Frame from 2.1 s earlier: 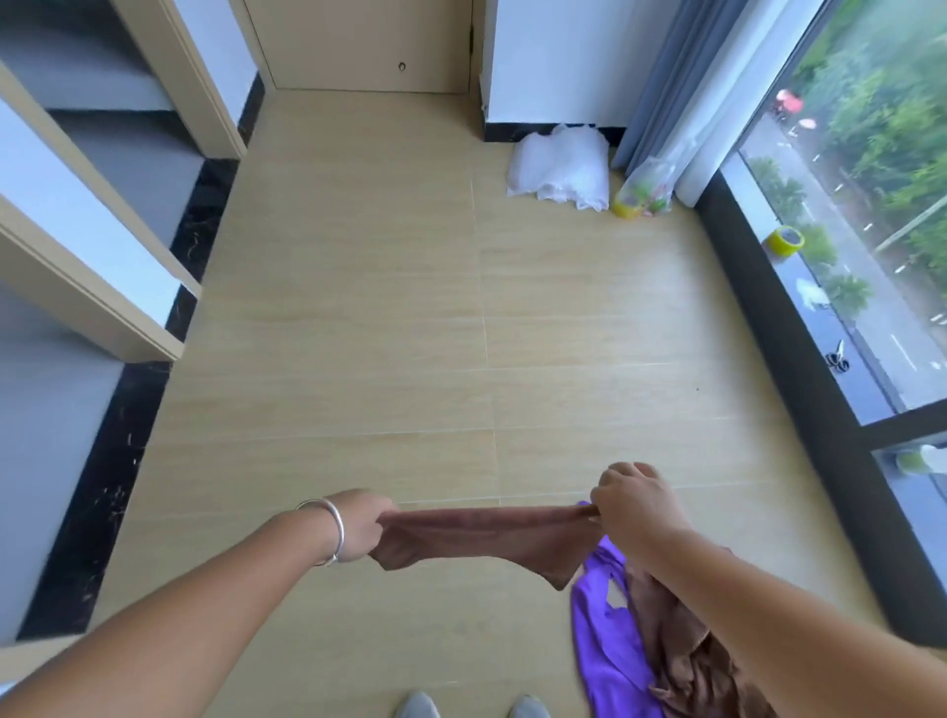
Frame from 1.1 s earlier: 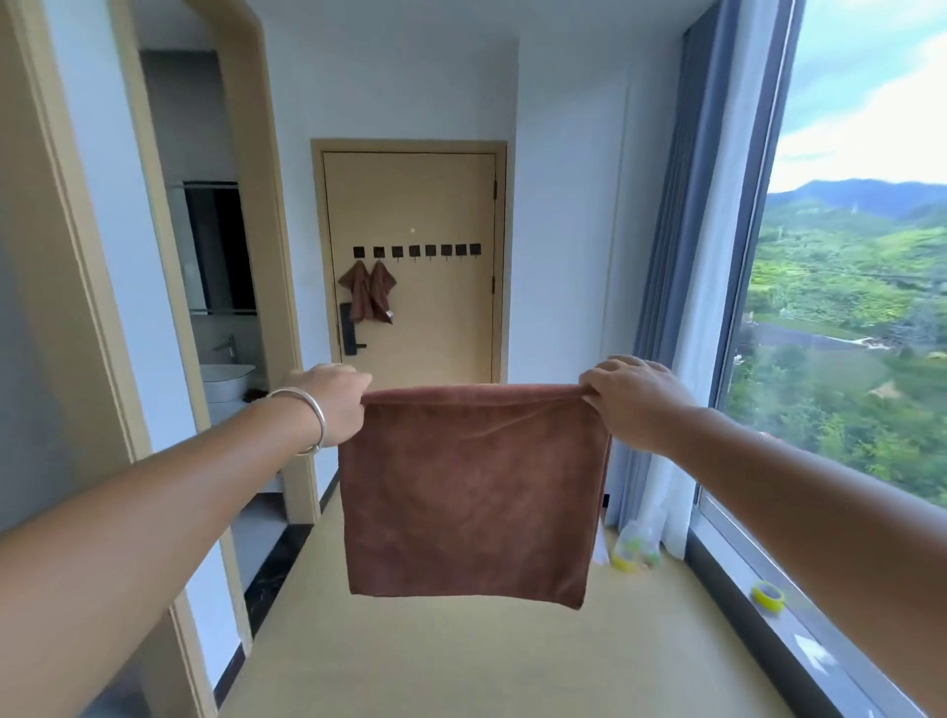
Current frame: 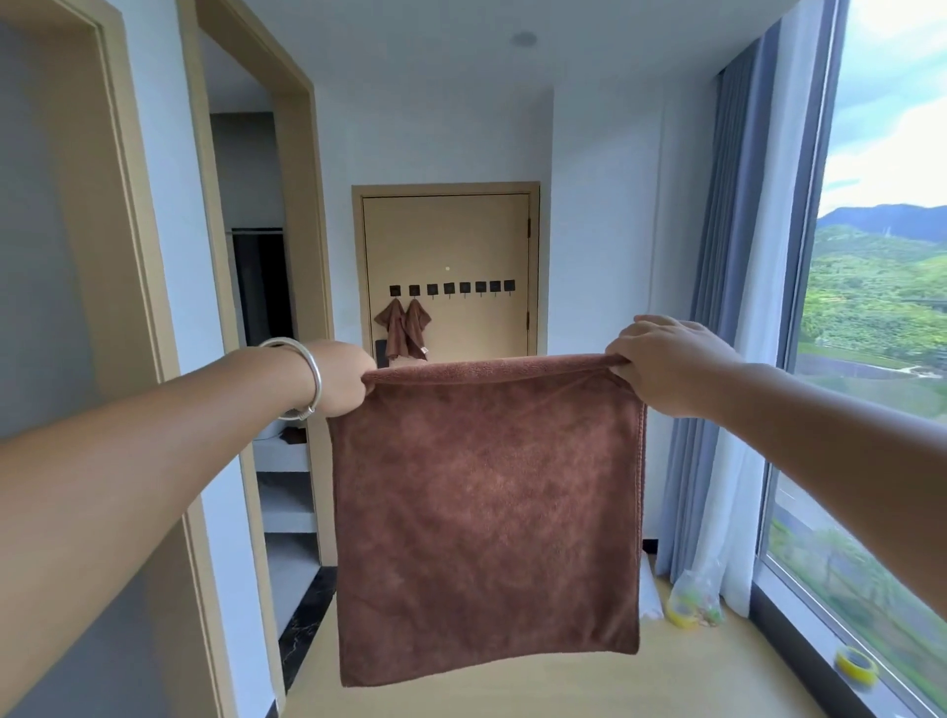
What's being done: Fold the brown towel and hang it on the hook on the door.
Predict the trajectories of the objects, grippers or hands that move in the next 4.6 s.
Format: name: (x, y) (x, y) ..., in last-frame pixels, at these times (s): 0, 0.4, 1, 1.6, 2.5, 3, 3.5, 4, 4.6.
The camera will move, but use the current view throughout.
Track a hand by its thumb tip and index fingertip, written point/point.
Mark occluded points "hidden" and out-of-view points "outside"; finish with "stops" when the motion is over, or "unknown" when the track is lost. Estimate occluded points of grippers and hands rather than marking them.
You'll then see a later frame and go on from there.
brown towel: (488, 512) (482, 450) (479, 393) (450, 368) (434, 355) (428, 350) (421, 339) (426, 337) (430, 324)
left hand: (353, 376)/(350, 397) (379, 353)/(380, 368) (404, 333)/(402, 341) (398, 327)/(395, 332) (398, 317)/(394, 322) (396, 323)/(393, 325) (394, 316)/(391, 319) (401, 312)/(401, 313) (408, 307)/(417, 304)
right hand: (610, 355)/(610, 367) (563, 337)/(565, 348) (534, 328)/(536, 334) (493, 320)/(498, 326) (466, 319)/(465, 321) (457, 320)/(457, 322) (448, 313)/(450, 316) (452, 310)/(452, 314) (453, 303)/(445, 302)

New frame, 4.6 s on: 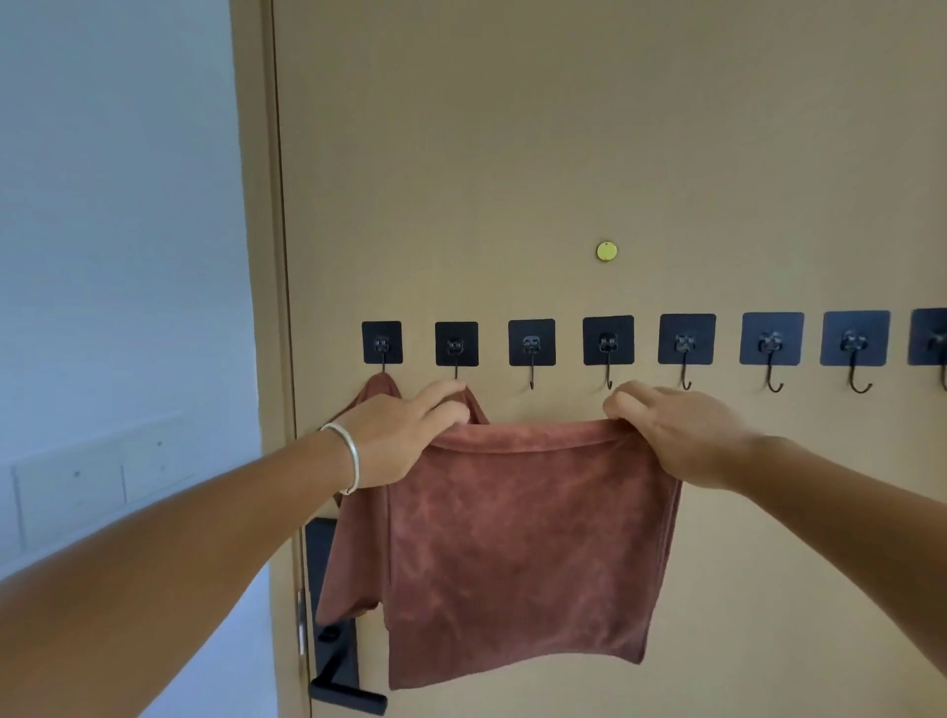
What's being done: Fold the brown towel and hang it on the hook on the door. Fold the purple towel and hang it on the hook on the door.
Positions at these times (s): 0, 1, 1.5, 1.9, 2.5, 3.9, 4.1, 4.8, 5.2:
brown towel: (525, 545) (533, 468) (519, 509) (538, 505) (533, 485) hidden hidden hidden hidden
left hand: (408, 436)/(454, 423) (467, 390)/(496, 355) (488, 464)/(499, 445) (488, 463)/(495, 441) (675, 512)/(689, 485) unknown
right hand: (652, 424)/(604, 414) (600, 381)/(581, 357) (550, 486)/(544, 440) (599, 535)/(579, 489) (827, 602)/(811, 554) unknown

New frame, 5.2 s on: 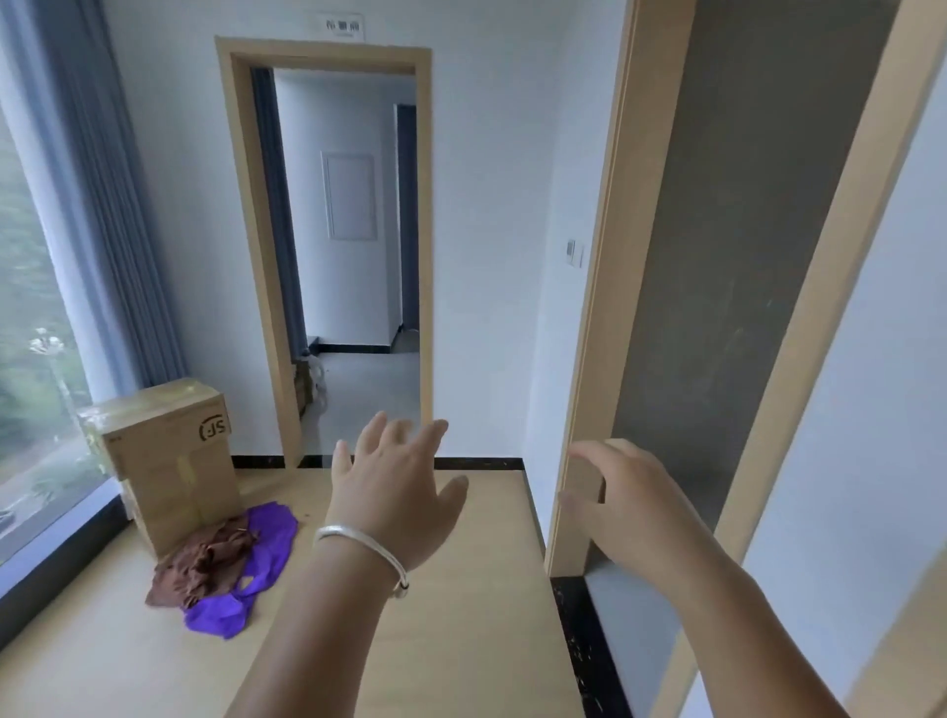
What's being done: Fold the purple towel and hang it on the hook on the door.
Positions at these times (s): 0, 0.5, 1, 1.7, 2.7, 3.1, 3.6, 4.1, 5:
left hand: (466, 461)/(446, 406) (476, 447)/(461, 406) (525, 378)/(508, 351) (479, 320)/(468, 305) (466, 285)/(458, 272) (462, 278)/(453, 268) (432, 270)/(416, 260) (375, 285)/(356, 276) (293, 318)/(269, 320)
right hand: (562, 481)/(563, 436) (509, 449)/(513, 416) (554, 382)/(553, 362) (501, 324)/(504, 307) (484, 289)/(487, 277) (481, 281)/(482, 271) (442, 271)/(441, 264) (384, 284)/(375, 274) (297, 319)/(281, 313)

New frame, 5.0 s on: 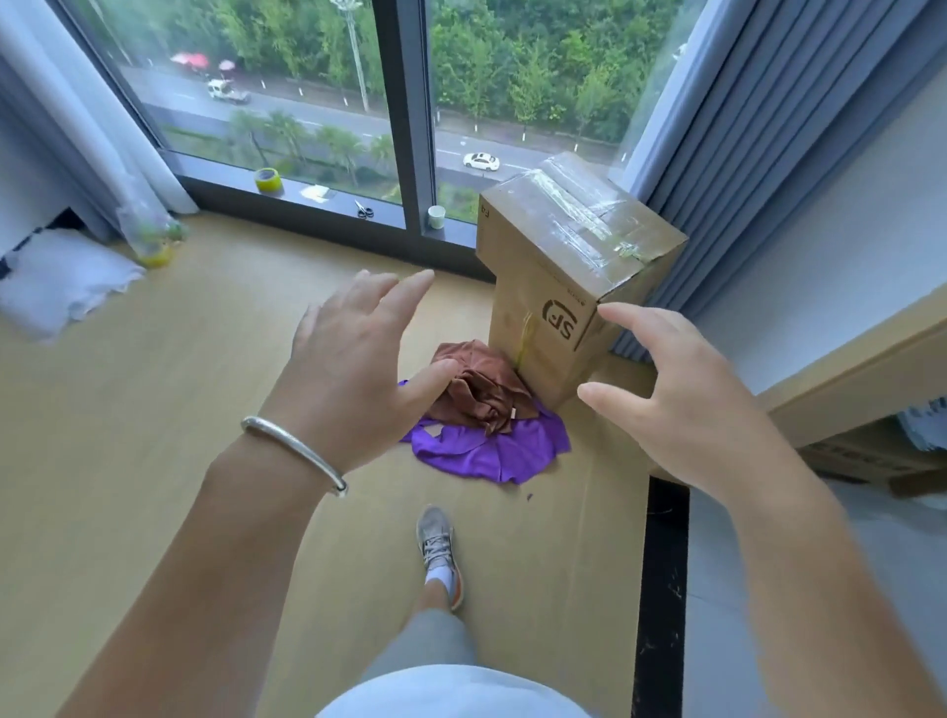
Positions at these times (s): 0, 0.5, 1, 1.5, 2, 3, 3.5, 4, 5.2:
purple towel: (414, 429) (414, 429) (414, 429) (414, 429) (394, 421) (175, 368) (235, 503) (300, 501) (322, 509)
left hand: (456, 356)/(427, 268) (418, 308)/(408, 275) (382, 399)/(366, 387) (388, 433)/(374, 424) (384, 436)/(381, 435) (105, 367)/(106, 368) (311, 467)/(297, 455) (339, 613)/(323, 598) (359, 578)/(362, 579)
right hand: (584, 386)/(595, 305) (475, 326)/(477, 290) (435, 385)/(427, 366) (418, 405)/(407, 397) (405, 410)/(398, 413) (200, 329)/(202, 334) (310, 425)/(304, 428) (376, 503)/(344, 494) (404, 492)/(405, 495)

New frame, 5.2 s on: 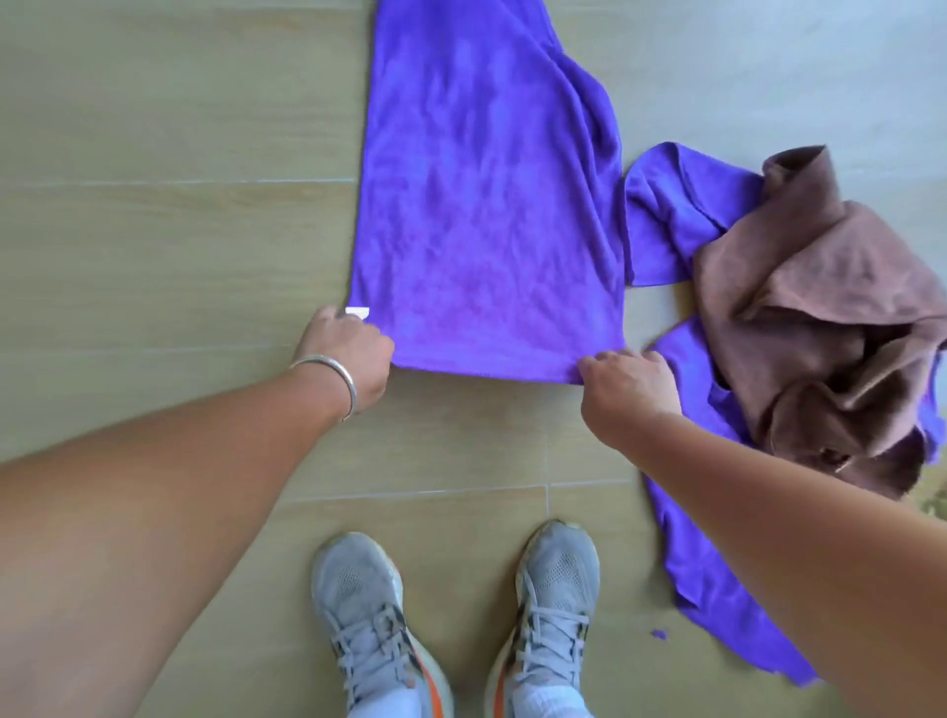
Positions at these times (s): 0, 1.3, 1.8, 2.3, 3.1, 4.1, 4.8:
purple towel: (485, 185) hidden (208, 60) (379, 274) (406, 246) (396, 188) (322, 345)

